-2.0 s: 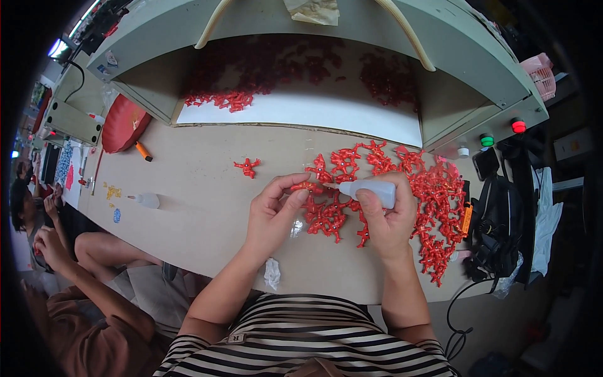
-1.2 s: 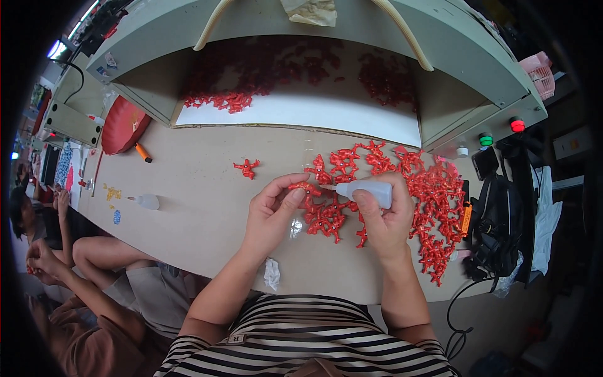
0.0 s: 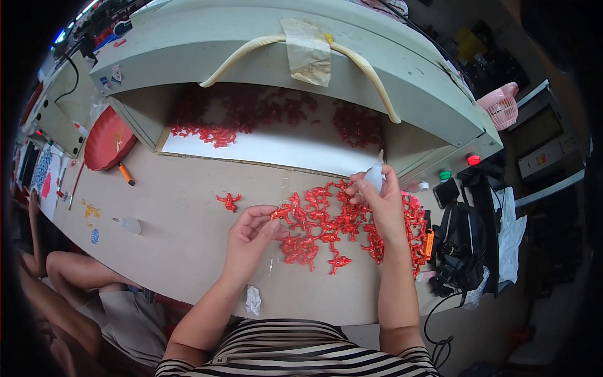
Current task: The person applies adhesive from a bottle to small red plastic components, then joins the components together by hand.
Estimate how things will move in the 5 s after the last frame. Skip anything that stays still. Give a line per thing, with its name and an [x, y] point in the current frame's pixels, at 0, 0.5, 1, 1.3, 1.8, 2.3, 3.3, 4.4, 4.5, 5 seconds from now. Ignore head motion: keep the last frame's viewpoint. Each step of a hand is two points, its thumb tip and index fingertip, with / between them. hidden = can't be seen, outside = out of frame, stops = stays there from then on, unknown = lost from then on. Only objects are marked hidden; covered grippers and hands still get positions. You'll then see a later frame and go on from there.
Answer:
translucent glue bottle: [374, 177] [361, 142] [357, 197] [339, 219] [347, 224] [351, 224] [346, 235] [341, 239] stops
red plastic figurine with gold markings: [282, 212] [282, 210] [292, 221] [299, 229] [294, 228] [299, 232] [301, 233] [298, 235] [298, 235] [298, 229]
small red plastic limb: hidden hidden [337, 200] [319, 217] [320, 220] [321, 230] [313, 229] [309, 233] [309, 233] hidden
left hand: [274, 222]/[276, 211] [277, 222]/[279, 206] [288, 231]/[289, 212] [295, 238]/[297, 219] [291, 236]/[293, 218] [294, 239]/[297, 223] [296, 240]/[301, 225] [293, 237]/[299, 226] stops
right hand: [366, 177]/[369, 177] [355, 145]/[362, 134] [342, 194]/[340, 190] [332, 214]/[327, 214] [331, 225]/[327, 215] [331, 224]/[331, 222] [318, 234]/[322, 225] [316, 240]/[317, 228] [316, 240]/[316, 228] [316, 234]/[316, 225]

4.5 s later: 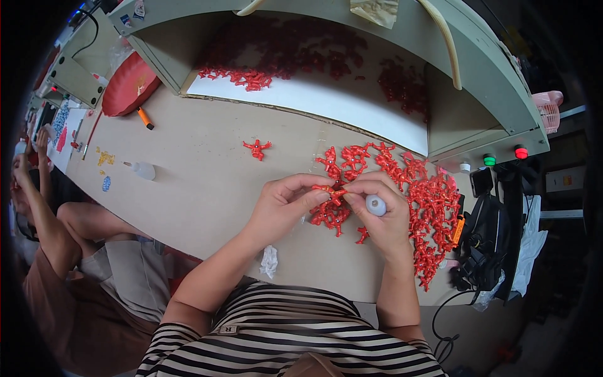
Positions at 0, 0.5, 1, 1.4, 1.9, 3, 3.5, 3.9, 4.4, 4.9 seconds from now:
left hand: [324, 194]/[331, 183] [324, 190]/[331, 180] [337, 189]/[343, 179] [337, 188]/[343, 180] [337, 189]/[343, 181] [340, 190]/[345, 182] [325, 195]/[332, 182] stops
right hand: [348, 201]/[351, 188] [349, 194]/[351, 185] [361, 191]/[363, 187] [358, 191]/[363, 186] [358, 192]/[363, 186] [363, 192]/[366, 188] [348, 197]/[352, 186] stops

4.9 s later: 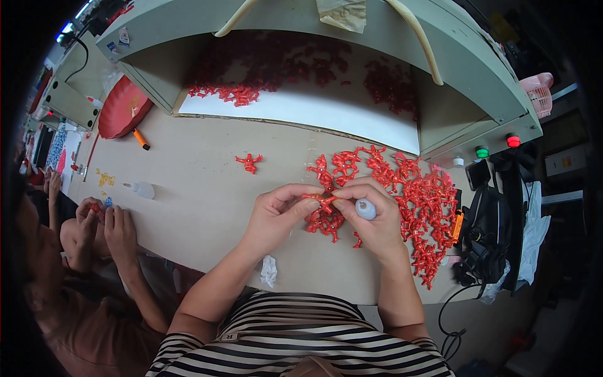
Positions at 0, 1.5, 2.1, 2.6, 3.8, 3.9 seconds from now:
translucent glue bottle: [366, 208] [370, 206] [367, 204] [383, 200] [378, 181] [380, 180]
red plastic figurine with gold markings: [322, 200] [328, 203] [325, 204] [274, 200] [289, 202] [289, 202]
left hand: [313, 203]/[321, 190] [312, 196]/[328, 191] [308, 197]/[322, 191] [272, 204]/[267, 194] [306, 101]/[313, 96] [298, 104]/[306, 97]
right hand: [338, 206]/[340, 195] [342, 201]/[343, 188] [341, 201]/[342, 190] [361, 193]/[358, 174] [361, 190]/[372, 174] [363, 189]/[375, 172]

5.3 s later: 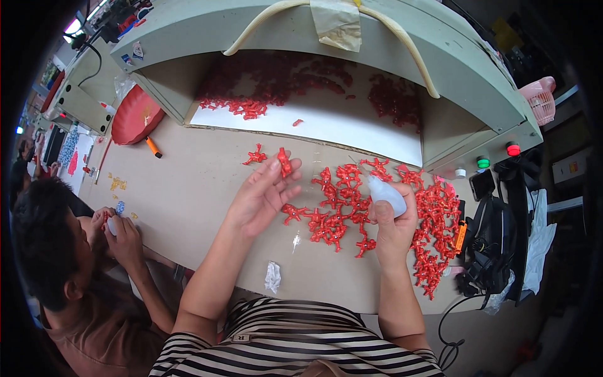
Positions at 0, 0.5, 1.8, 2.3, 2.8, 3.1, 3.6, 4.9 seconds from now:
translucent glue bottle: [386, 196] [370, 205] [364, 210] stops
red plastic figurine torso: [284, 162] [299, 187] [309, 196] stops
left hand: [276, 164]/[290, 155] [293, 189]/[302, 178] [302, 198]/[314, 189] [303, 197]/[315, 189] [302, 199]/[316, 191] [302, 199]/[318, 191] [302, 199]/[317, 192] [302, 198]/[312, 189]
right hand: [376, 203]/[384, 192] [359, 212]/[371, 200] [351, 214]/[366, 201] stops

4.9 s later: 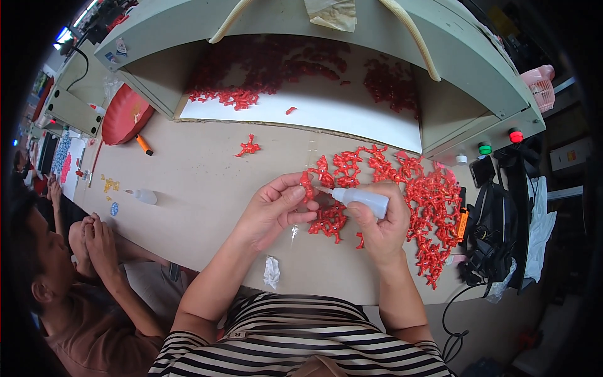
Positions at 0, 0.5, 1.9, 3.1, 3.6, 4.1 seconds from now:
translucent glue bottle: [363, 201] [361, 202] [315, 97] [365, 185] [359, 195] [363, 200]
red plastic figurine torso: [306, 186] [308, 187] [298, 175] [306, 180] stops
small red plastic limb: [290, 110] [290, 110] [290, 110] [333, 179] [325, 183] [324, 188]
left hand: [299, 188]/[309, 178] [300, 189]/[313, 181] [292, 184]/[298, 170] [302, 191]/[305, 175] stops
right hand: [348, 206]/[364, 192] [344, 208]/[362, 192] [306, 106]/[308, 99] [341, 183]/[338, 172] [333, 193]/[332, 179] [335, 198]/[334, 186]

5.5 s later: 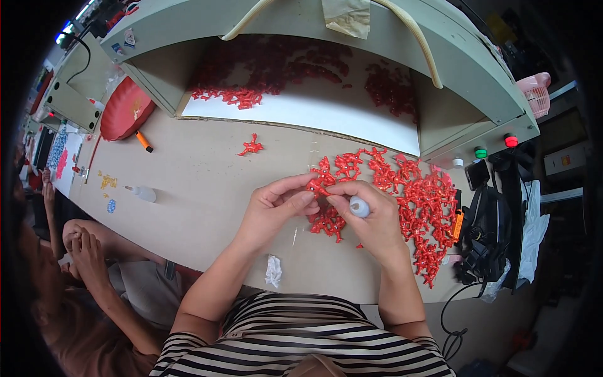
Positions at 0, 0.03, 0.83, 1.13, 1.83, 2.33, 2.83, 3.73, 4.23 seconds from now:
translucent glue bottle: [359, 206] [359, 206] [359, 205] [359, 204] [341, 129] [265, 105] [277, 101] [366, 190] [366, 198]
red plastic figurine torso: [315, 187] [315, 187] [311, 187] [312, 187] [320, 198] [325, 208] [318, 198] [314, 187] [313, 187]
small red plastic limb: [324, 191] [324, 191] [322, 192] [323, 191] [349, 137] [362, 110] stops
small red plastic limb: hidden hidden hidden hidden hidden hidden hidden [337, 179] [328, 187]
left hand: [308, 195]/[314, 177] [307, 195]/[313, 177] [305, 196]/[311, 180] [304, 196]/[312, 180] [313, 208]/[322, 192] [314, 215]/[327, 198] [310, 208]/[323, 192] [312, 197]/[313, 183] [310, 198]/[312, 183]
right hand: [336, 203]/[336, 190] [335, 203]/[336, 190] [334, 203]/[335, 189] [334, 201]/[334, 187] [334, 133]/[337, 128] [272, 109]/[263, 100] [280, 108]/[279, 98] [343, 185]/[341, 177] [338, 196]/[339, 189]

